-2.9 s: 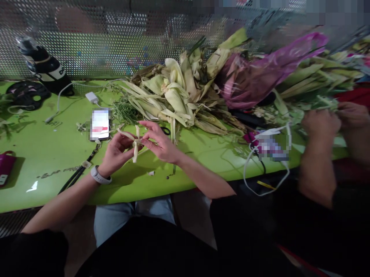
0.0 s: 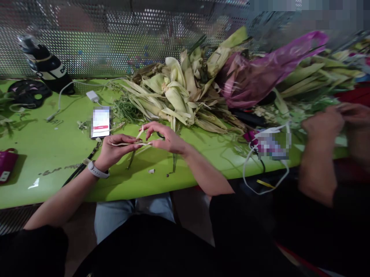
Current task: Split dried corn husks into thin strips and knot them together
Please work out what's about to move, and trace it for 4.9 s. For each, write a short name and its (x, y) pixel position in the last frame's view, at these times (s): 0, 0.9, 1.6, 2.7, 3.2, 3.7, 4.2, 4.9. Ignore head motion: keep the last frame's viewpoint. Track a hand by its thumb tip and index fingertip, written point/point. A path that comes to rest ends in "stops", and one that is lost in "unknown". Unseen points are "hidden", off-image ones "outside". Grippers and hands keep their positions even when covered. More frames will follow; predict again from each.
knotted corn husk strips with long ends: (138, 142) (138, 143) (141, 148) (138, 146) (139, 146) (139, 143) (137, 132) (132, 132)
left hand: (139, 149)/(135, 143) (139, 149)/(136, 137) (141, 156)/(141, 141) (136, 147)/(133, 129) (138, 153)/(143, 146) (135, 148)/(142, 141) (140, 140)/(144, 144) (133, 137)/(137, 140)
right hand: (146, 146)/(144, 142) (141, 144)/(144, 144) (137, 148)/(144, 141) (140, 145)/(140, 148) (140, 148)/(142, 152) (138, 145)/(140, 148) (138, 135)/(141, 142) (132, 142)/(136, 150)

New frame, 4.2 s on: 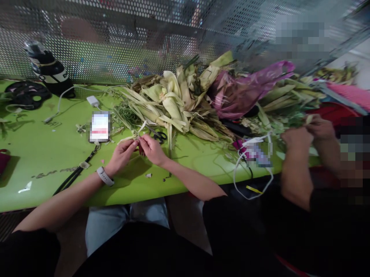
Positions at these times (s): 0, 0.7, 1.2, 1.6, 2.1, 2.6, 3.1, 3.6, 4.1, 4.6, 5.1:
knotted corn husk strips with long ends: (137, 137) (132, 137) (137, 140) (137, 141) (139, 142) (132, 136) (117, 127) (114, 124) (107, 120) (109, 121) (115, 125)
small woven corn husk knot: hidden hidden hidden hidden hidden hidden (142, 91) (140, 114) (136, 119) (129, 127) (128, 133)
left hand: (140, 144)/(143, 148) (133, 141)/(137, 144) (138, 146)/(139, 149) (137, 144)/(140, 150) (137, 146)/(140, 152) (132, 139)/(135, 147) (118, 129)/(123, 135) (116, 125)/(119, 131) (108, 121)/(113, 128) (112, 123)/(117, 130) (116, 127)/(120, 130)
right hand: (138, 139)/(140, 146) (131, 146)/(135, 154) (140, 143)/(135, 143) (139, 143)/(137, 145) (142, 148)/(139, 144) (144, 99)/(136, 97) (138, 96)/(136, 94) (142, 116)/(136, 118) (133, 125)/(130, 128) (128, 133)/(128, 138) (126, 138)/(127, 142)

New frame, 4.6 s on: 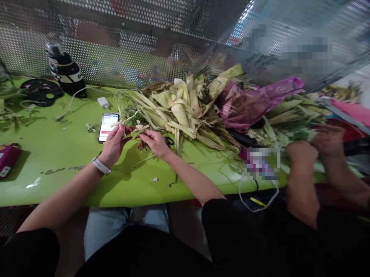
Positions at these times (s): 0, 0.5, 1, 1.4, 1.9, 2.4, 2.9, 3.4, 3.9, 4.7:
knotted corn husk strips with long ends: (122, 122) (127, 126) (125, 126) (125, 126) (126, 129) (131, 126) (129, 126) (133, 130) (130, 129) (130, 130)
small woven corn husk knot: (140, 129) (138, 135) (140, 131) (140, 131) (143, 127) (138, 143) stops
left hand: (124, 124)/(128, 131) (128, 129)/(130, 131) (127, 128)/(130, 131) (127, 128)/(129, 131) (127, 130)/(130, 133) (134, 132)/(132, 140) (131, 132)/(131, 137) (135, 137)/(134, 141) (133, 132)/(131, 139) (133, 132)/(130, 138)
right hand: (139, 135)/(138, 140) (136, 141)/(136, 144) (144, 130)/(145, 132) (143, 130)/(145, 133) (144, 129)/(146, 131) (142, 139)/(138, 138) (136, 145)/(135, 144) (135, 147)/(137, 146) (133, 146)/(135, 140) (137, 141)/(136, 141)

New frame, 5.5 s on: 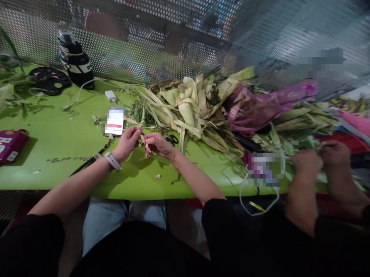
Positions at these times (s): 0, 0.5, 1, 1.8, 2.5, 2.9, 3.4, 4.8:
knotted corn husk strips with long ends: (140, 126) (134, 120) (135, 118) (132, 117) (151, 135) (151, 135) (150, 128) (149, 131)
small woven corn husk knot: (145, 143) (145, 139) (143, 138) (174, 112) hidden hidden hidden hidden
left hand: (143, 130)/(142, 135) (136, 126)/(134, 131) (137, 126)/(134, 132) (135, 122)/(136, 129) (149, 140)/(148, 146) (148, 140)/(146, 147) (147, 132)/(147, 140) (147, 136)/(145, 142)
right hand: (144, 142)/(145, 143) (150, 128)/(146, 129) (141, 142)/(142, 134) (173, 112)/(175, 108) (152, 139)/(146, 133) (152, 143)/(146, 135) (148, 134)/(146, 128) (150, 125)/(151, 131)

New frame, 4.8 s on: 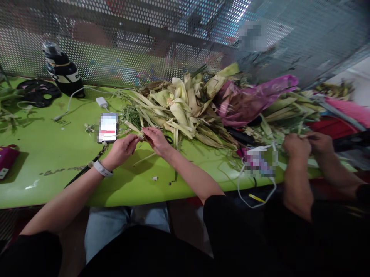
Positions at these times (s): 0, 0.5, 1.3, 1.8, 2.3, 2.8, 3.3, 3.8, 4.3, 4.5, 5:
knotted corn husk strips with long ends: (142, 135) (139, 133) (139, 132) (138, 134) (138, 133) (137, 133) (121, 118) (120, 118) (123, 119) (127, 122) (110, 109)
left hand: (140, 141)/(138, 146) (138, 136)/(137, 142) (138, 136)/(137, 141) (138, 138)/(138, 142) (138, 137)/(138, 142) (136, 138)/(136, 143) (121, 123)/(125, 127) (120, 121)/(124, 127) (123, 122)/(127, 126) (127, 125)/(129, 129) (112, 114)/(117, 119)
right hand: (142, 129)/(144, 135) (140, 136)/(139, 134) (140, 131)/(140, 134) (139, 133)/(141, 136) (139, 134)/(141, 136) (138, 134)/(141, 136) (163, 116)/(161, 117) (166, 138)/(165, 137) (164, 140)/(164, 138) (152, 133)/(151, 132) (165, 130)/(164, 130)

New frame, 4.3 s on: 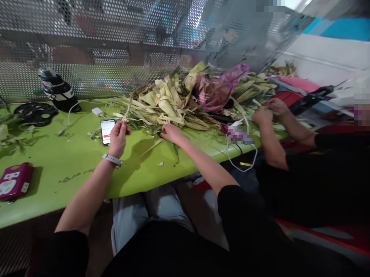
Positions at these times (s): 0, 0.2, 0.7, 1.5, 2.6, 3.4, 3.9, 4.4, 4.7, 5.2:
knotted corn husk strips with long ends: (125, 119) (130, 121) (114, 113) (113, 114) (106, 115) (108, 116) (122, 119) (122, 122) (127, 125) (134, 123)
thin green husk strip: hidden hidden hidden hidden hidden (135, 104) (130, 116) (142, 120) (139, 128) (138, 130)
left hand: (126, 121)/(129, 125) (130, 123)/(132, 127) (116, 116)/(120, 120) (114, 117)/(118, 121) (106, 117)/(111, 120) (109, 118)/(114, 121) (125, 121)/(125, 125) (122, 123)/(125, 127) (127, 128)/(129, 130) (135, 127)/(135, 129)
right hand: (161, 134)/(161, 132) (150, 128)/(149, 129) (160, 124)/(159, 125) (154, 132)/(153, 132) (133, 121)/(130, 119) (133, 103)/(137, 105) (126, 116)/(132, 117) (140, 119)/(144, 122) (138, 127)/(141, 128) (138, 132)/(139, 134)

